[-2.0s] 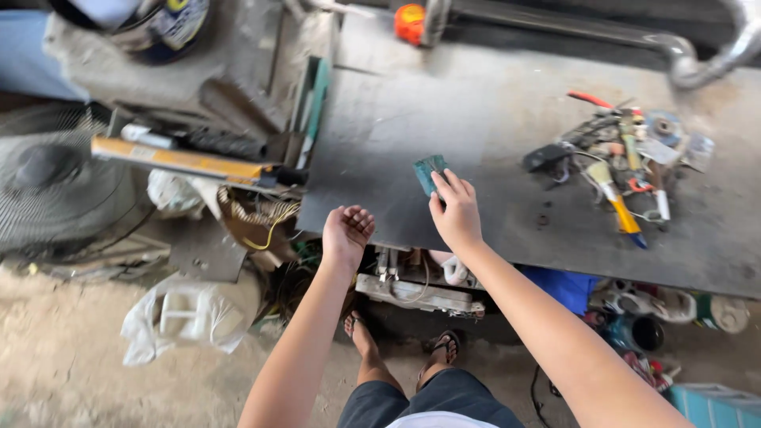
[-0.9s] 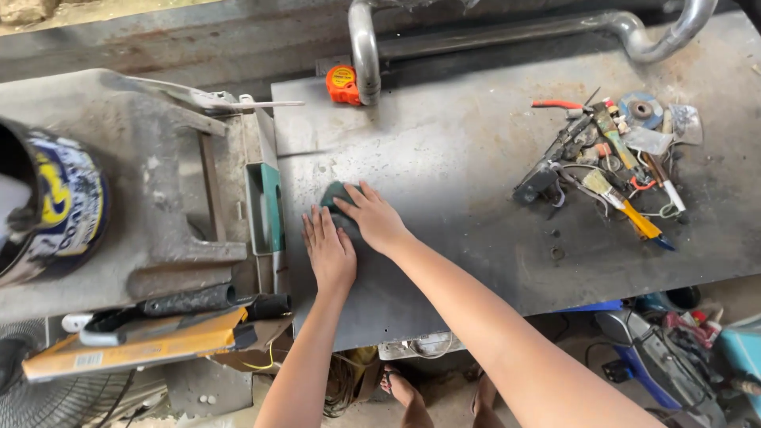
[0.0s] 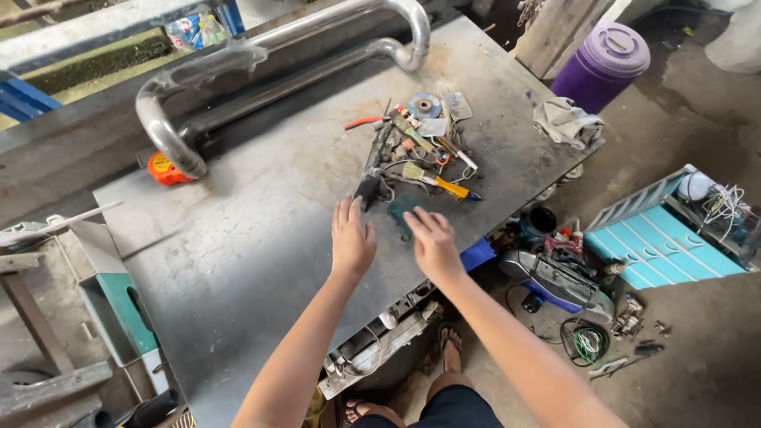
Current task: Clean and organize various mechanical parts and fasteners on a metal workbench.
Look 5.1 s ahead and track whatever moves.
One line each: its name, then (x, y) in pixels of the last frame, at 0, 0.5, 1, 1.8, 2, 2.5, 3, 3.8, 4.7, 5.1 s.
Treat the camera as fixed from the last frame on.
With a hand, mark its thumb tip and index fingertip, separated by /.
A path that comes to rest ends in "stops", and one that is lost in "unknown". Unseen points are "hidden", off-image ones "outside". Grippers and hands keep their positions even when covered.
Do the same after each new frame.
green scouring sponge: (405, 210) (536, 157) (552, 168) stops
yellow-handled paintbrush: (442, 183) (442, 183) (465, 191) (501, 160) (547, 175) (654, 282) outside outside (696, 421) (676, 417)
green-handled paintbrush with dark bristles: (410, 131) (410, 131) (445, 129) (552, 135) (589, 164) (687, 284) outside outside (692, 425) (668, 419)
left hand: (369, 224)/(357, 197) (446, 200)/(436, 196) (479, 191)/(465, 201) (487, 174)/(495, 182) (523, 183)/(536, 192) (614, 265)/(622, 285) outside outside (639, 407)/(637, 406) (622, 402)/(623, 398)
right hand: (419, 234)/(407, 214) (524, 174)/(526, 156) (458, 153)/(464, 142) (562, 171)/(551, 165) (585, 195)/(587, 186) (644, 305)/(649, 301) outside outside (635, 410)/(634, 408) (617, 403)/(615, 403)

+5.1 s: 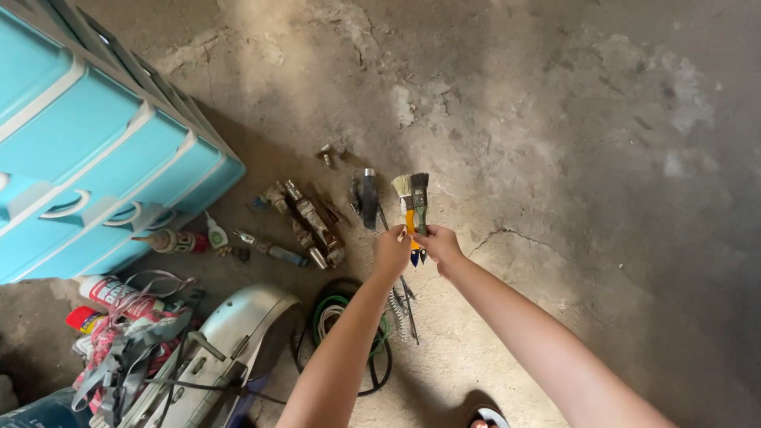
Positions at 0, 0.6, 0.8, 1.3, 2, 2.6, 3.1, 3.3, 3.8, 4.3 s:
yellow-handled paintbrush: (409, 218) (381, 225) (381, 225) (381, 225) (381, 225) (381, 225) (381, 225) hidden hidden hidden
left hand: (408, 234)/(403, 225) (388, 235)/(389, 222) (372, 226)/(378, 214) unknown
right hand: (413, 235)/(413, 234) (418, 225)/(433, 212) (417, 196)/(415, 191) unknown

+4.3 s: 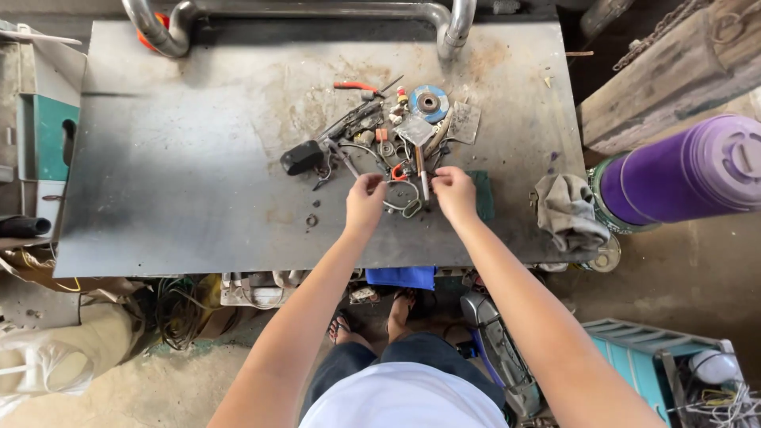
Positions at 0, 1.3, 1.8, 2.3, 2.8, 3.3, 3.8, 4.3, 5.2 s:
blue grinding disc: (428, 103) (428, 103) (428, 103) (428, 103) (409, 62) (405, 47) (392, 103) (438, 110) (506, 125)
black oval block: (302, 157) (302, 157) (302, 157) (295, 133) (290, 134) (306, 129) (295, 118) (293, 134) (293, 134)
small clear plastic bag of parts: (415, 130) (348, 143) (335, 138) (335, 168) stops
metal scraper with wooden handle: (460, 126) (460, 126) (460, 126) (460, 126) (460, 126) (460, 126) (460, 126) (460, 126) (429, 105)
dark metal pliers: (354, 119) (354, 119) (354, 119) (368, 111) stops
left hand: (384, 183)/(380, 176) (348, 144)/(343, 135) (329, 137)/(328, 124) (347, 115)/(344, 109) (343, 114)/(341, 97) (303, 139)/(288, 103) (304, 123)/(275, 106) (408, 130)/(406, 122) (419, 116)/(415, 111)
right hand: (434, 180)/(437, 173) (420, 140)/(421, 135) (377, 126)/(377, 122) (390, 125)/(385, 121) (406, 96)/(423, 60) (395, 87)/(424, 58) (411, 107)/(393, 122) (455, 133)/(451, 126) (509, 147)/(510, 139)

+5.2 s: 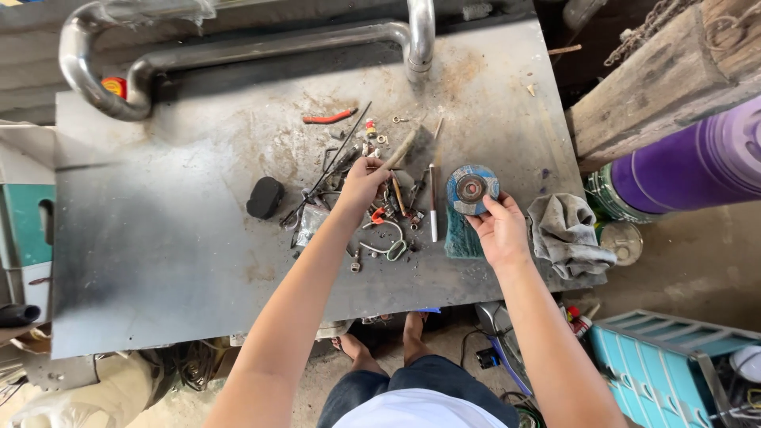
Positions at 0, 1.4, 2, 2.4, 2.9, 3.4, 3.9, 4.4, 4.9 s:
blue grinding disc: (472, 189) (352, 230) (359, 219) (370, 209) (354, 213) (346, 217) (374, 215) (457, 279) outside
metal scraper with wooden handle: (407, 147) (335, 254) (353, 259) (364, 258) (344, 253) (339, 261) (350, 258) (411, 308) outside
brown pen with white cap: (433, 204) (434, 212) (350, 216) (344, 218) (339, 232) (327, 236) (344, 228) (422, 293) outside
short yellow pencil: (398, 196) (398, 196) (398, 196) (398, 196) (400, 195) (401, 193) (378, 221) (448, 285) outside
left hand: (388, 172)/(384, 167) (335, 240)/(339, 235) (347, 234)/(351, 231) (344, 226)/(351, 223) (335, 223)/(341, 224) (324, 228)/(328, 228) (346, 225)/(351, 226) (426, 288)/(433, 286) outside
right hand: (487, 197)/(489, 187) (442, 203)/(443, 195) (362, 233)/(363, 228) (355, 230)/(354, 226) (386, 207)/(382, 204) (399, 211)/(403, 200) (369, 239)/(377, 232) (431, 314)/(442, 309) outside

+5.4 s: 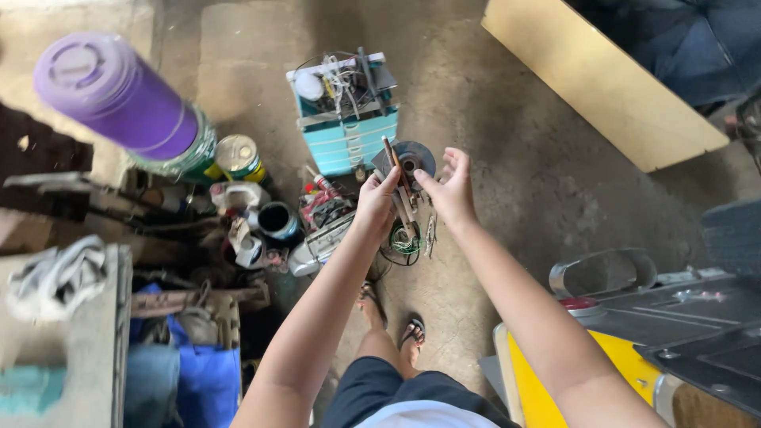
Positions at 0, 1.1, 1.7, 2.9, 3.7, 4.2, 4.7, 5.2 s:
blue grinding disc: (410, 164) (430, 192) (436, 196) (438, 161) hidden hidden hidden hidden
metal scraper with wooden handle: (397, 200) (418, 199) (421, 194) (421, 194) hidden hidden hidden hidden
brown pen with white cap: (398, 184) (422, 193) (427, 191) (427, 191) hidden hidden hidden hidden
short yellow pencil: (396, 160) (425, 186) (432, 195) hidden hidden hidden hidden hidden
left hand: (394, 167)/(399, 168) (425, 187)/(423, 185) (418, 192)/(415, 189) (420, 124)/(429, 121) outside outside outside outside
right hand: (417, 171)/(445, 146) (436, 195)/(436, 193) (441, 200)/(442, 198) (477, 131)/(462, 128) outside outside/(11, 3) outside outside

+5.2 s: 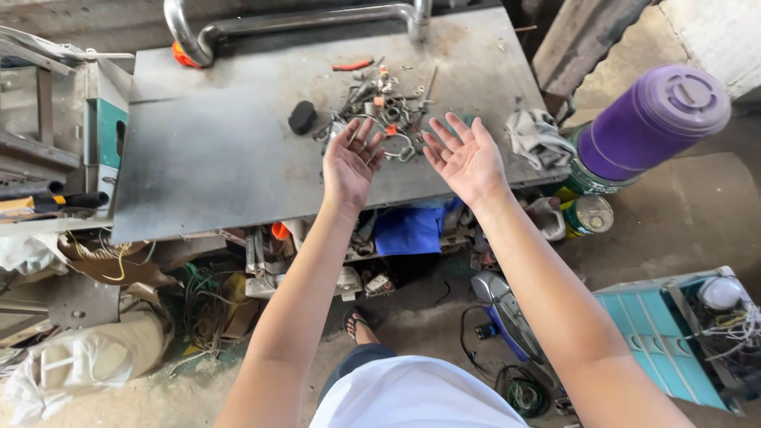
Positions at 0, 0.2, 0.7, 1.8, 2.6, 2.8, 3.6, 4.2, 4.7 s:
small clear plastic bag of parts: (347, 126) (343, 116) (333, 95) (326, 55) stops
long thin black rod: hidden hidden (349, 49) (374, 26) (329, 93) (336, 100) (326, 66) stops
dark metal pliers: hidden hidden (352, 59) (370, 64) (386, 67) (385, 68) (424, 64) (383, 65) (391, 84)
dark hex key: hidden hidden hidden (338, 65) (338, 65) (338, 65) (341, 73) (344, 80) hidden
left hand: (341, 132)/(357, 119) (338, 112)/(349, 104) (338, 99)/(333, 90) (362, 76)/(356, 69) (334, 110)/(334, 111) (333, 109)/(329, 114) (345, 62)/(345, 60) (366, 75)/(368, 75) (330, 93)/(320, 92)
right hand: (477, 119)/(447, 118) (449, 99)/(424, 99) (410, 74)/(398, 76) (381, 71)/(374, 71) (390, 72)/(390, 67) (392, 74)/(393, 70) (422, 63)/(417, 64) (371, 58)/(374, 64) (379, 83)/(383, 86)

